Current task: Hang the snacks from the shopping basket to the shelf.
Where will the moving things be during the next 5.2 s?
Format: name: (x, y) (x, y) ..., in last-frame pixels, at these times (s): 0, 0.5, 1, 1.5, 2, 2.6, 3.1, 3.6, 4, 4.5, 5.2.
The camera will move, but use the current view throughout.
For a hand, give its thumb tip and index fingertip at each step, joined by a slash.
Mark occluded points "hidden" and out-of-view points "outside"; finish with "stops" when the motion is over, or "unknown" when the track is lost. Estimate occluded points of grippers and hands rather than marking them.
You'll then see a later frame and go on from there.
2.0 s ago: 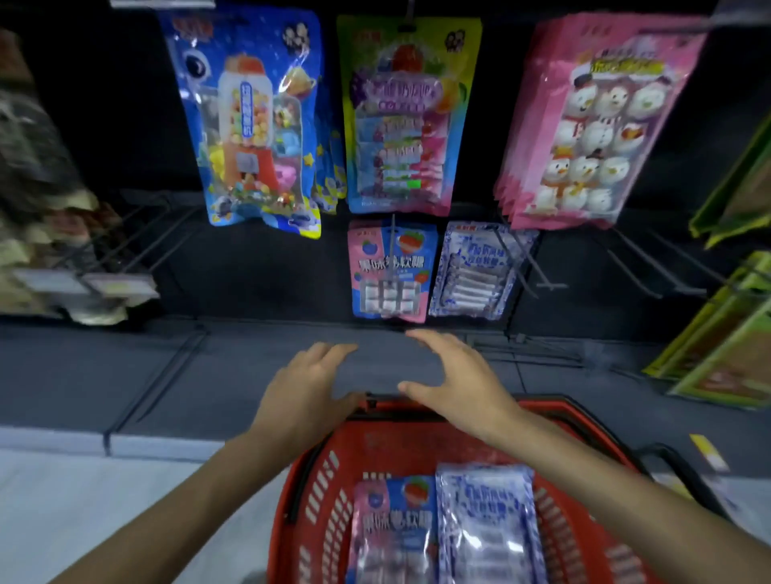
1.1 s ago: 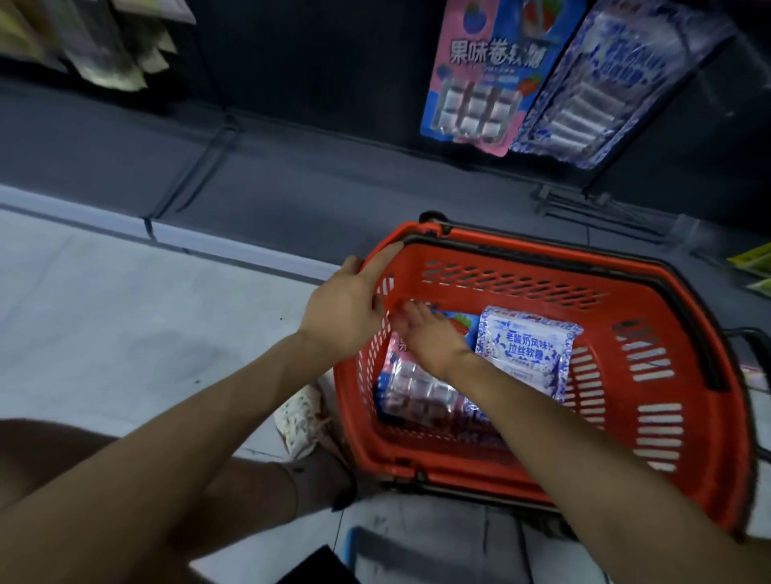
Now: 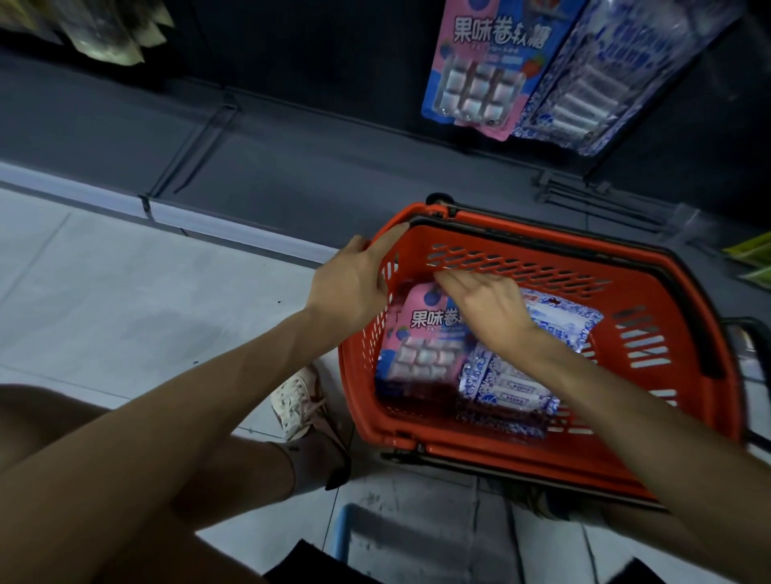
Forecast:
pink and blue fruit roll candy bag: (429, 340) (473, 272) (557, 283) (561, 226) (518, 211) (490, 172) (493, 165) (489, 146) (487, 148) (493, 108) (489, 83)
left hand: (383, 273)/(396, 216) (430, 294)/(447, 228) (530, 299)/(526, 297) (538, 244)/(535, 225) (485, 114)/(487, 113) (475, 54)/(472, 78) (476, 48)/(473, 73) (467, 64)/(462, 79) (455, 130)/(461, 128) (452, 122)/(428, 122) (448, 58)/(446, 55)
right hand: (467, 305)/(446, 286) (526, 235)/(508, 226) (646, 205)/(644, 193) (666, 205)/(654, 203) (598, 138)/(592, 134) (568, 97)/(563, 104) (566, 89)/(561, 97) (554, 75)/(550, 90) (529, 118)/(531, 123) (506, 134)/(515, 135) (513, 104)/(527, 102)

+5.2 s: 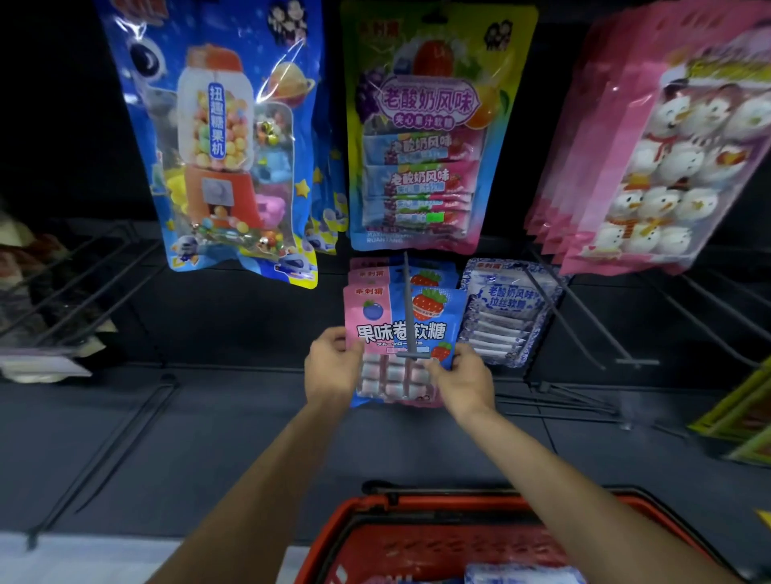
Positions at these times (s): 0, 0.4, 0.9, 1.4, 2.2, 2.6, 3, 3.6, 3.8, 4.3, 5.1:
pink and blue fruit roll candy bag: (401, 346) (402, 338) (401, 330) stops
left hand: (358, 340)/(356, 336) (349, 301)/(351, 300) (354, 285)/(352, 285) (352, 284)/(349, 285) (358, 357)/(353, 349) (431, 494)/(419, 447) outside outside outside outside outside
right hand: (427, 360)/(438, 358) (451, 304)/(458, 309) (459, 286)/(462, 291) (456, 283)/(459, 287) (457, 339)/(471, 330) (471, 491)/(472, 417) outside outside outside outside outside

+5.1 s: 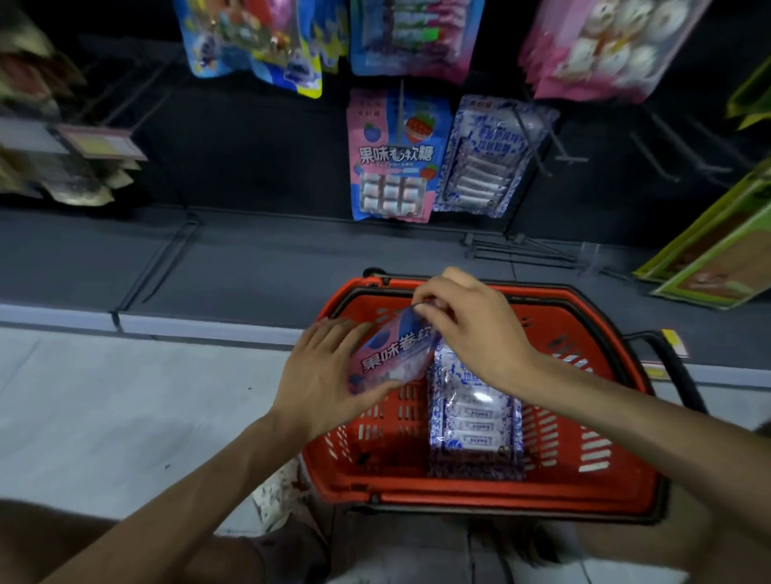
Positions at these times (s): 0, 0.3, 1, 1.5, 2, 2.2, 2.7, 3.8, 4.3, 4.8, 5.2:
pink and blue fruit roll candy bag: (393, 353) (435, 337) (492, 283) (418, 269) (399, 248) (402, 251) (400, 246) (394, 196) (390, 183) (394, 168) (390, 171)
left hand: (395, 376)/(371, 327) (424, 361)/(418, 323) (457, 279)/(453, 271) (387, 254)/(383, 263) (368, 231)/(366, 236) (372, 231)/(367, 239) (369, 225)/(361, 234) (365, 169)/(363, 178) (352, 173)/(350, 175) (344, 137)/(346, 129) (343, 123)/(343, 122)
right hand: (419, 305)/(417, 305) (469, 292)/(465, 292) (530, 253)/(540, 232) (438, 234)/(440, 220) (419, 213)/(424, 201) (421, 216)/(425, 206) (418, 210)/(424, 202) (411, 159)/(436, 171) (413, 170)/(427, 177) (438, 148)/(444, 155) (443, 140)/(444, 142)

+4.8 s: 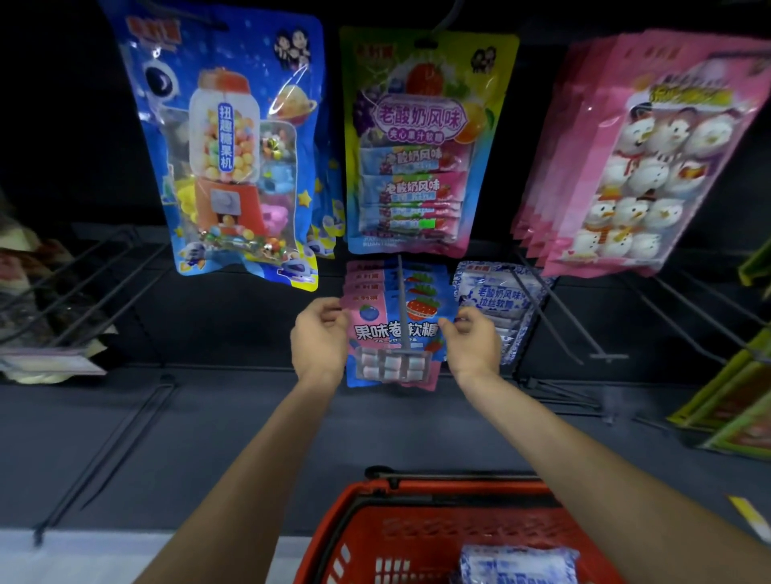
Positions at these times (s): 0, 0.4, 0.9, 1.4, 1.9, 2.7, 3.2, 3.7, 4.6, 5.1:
blue and white yogurt candy bag: (519, 568) (519, 568) (519, 568) (519, 568) (519, 568) (519, 568) outside outside (533, 549) (562, 492)
left hand: (341, 313)/(343, 304) (340, 299)/(340, 300) (338, 298)/(340, 300) (337, 320)/(330, 308) (393, 416)/(387, 386) outside outside outside (522, 514)/(513, 488) (555, 447)/(550, 430)
right hand: (442, 317)/(450, 325) (447, 311)/(449, 312) (449, 308)/(448, 310) (450, 330)/(464, 318) (468, 410)/(479, 381) outside outside outside (620, 565)/(585, 516) (631, 475)/(624, 449)

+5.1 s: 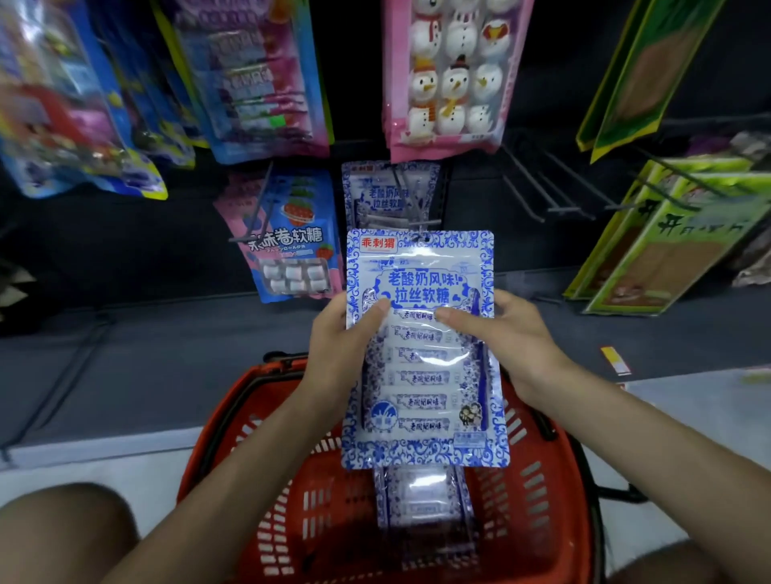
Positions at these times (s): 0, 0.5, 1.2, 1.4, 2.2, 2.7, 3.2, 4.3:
blue and white yogurt candy bag: (423, 349) (426, 340) (413, 294) (410, 273) (401, 244) (398, 234) (398, 224) (399, 222)
left hand: (381, 304)/(384, 293) (385, 294)/(389, 288) (395, 287)/(372, 280) (393, 263)/(343, 243) (380, 251)/(347, 248) (357, 202)/(338, 197) (350, 182)/(344, 186) (378, 198)/(337, 193)
right hand: (440, 316)/(446, 300) (436, 302)/(447, 292) (415, 265)/(435, 280) (413, 274)/(438, 271) (417, 260)/(432, 256) (434, 212)/(443, 209) (431, 196)/(441, 200) (428, 218)/(445, 210)

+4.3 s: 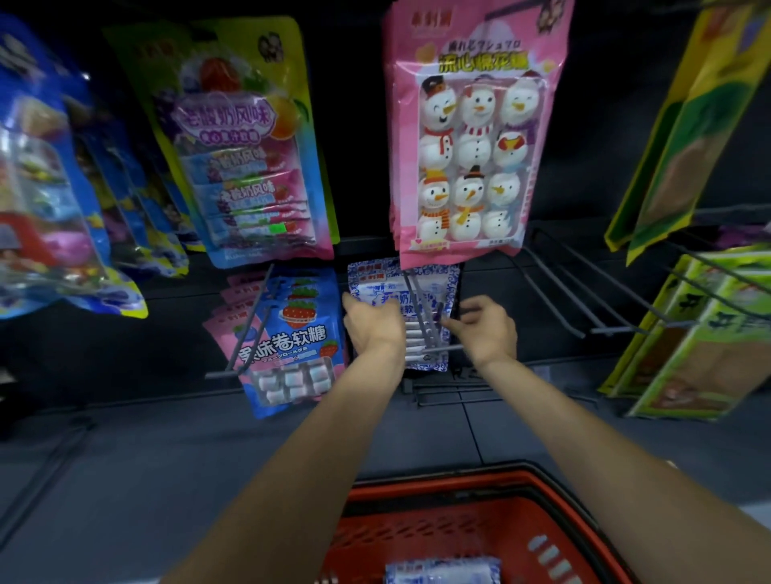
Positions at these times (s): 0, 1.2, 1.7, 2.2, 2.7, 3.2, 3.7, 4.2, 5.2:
blue and white yogurt candy bag: (442, 573) (442, 573) outside outside outside (391, 488) (425, 455) (445, 464) (449, 445)
left hand: (386, 299)/(342, 293) outside outside outside outside (379, 578)/outside (389, 487)/(397, 477) (410, 455)/(410, 446) (415, 414)/(402, 417)
right hand: (442, 318)/(460, 308) outside outside outside outside outside/(490, 538) (503, 441)/(511, 397) (487, 387)/(483, 383) (474, 357)/(473, 357)

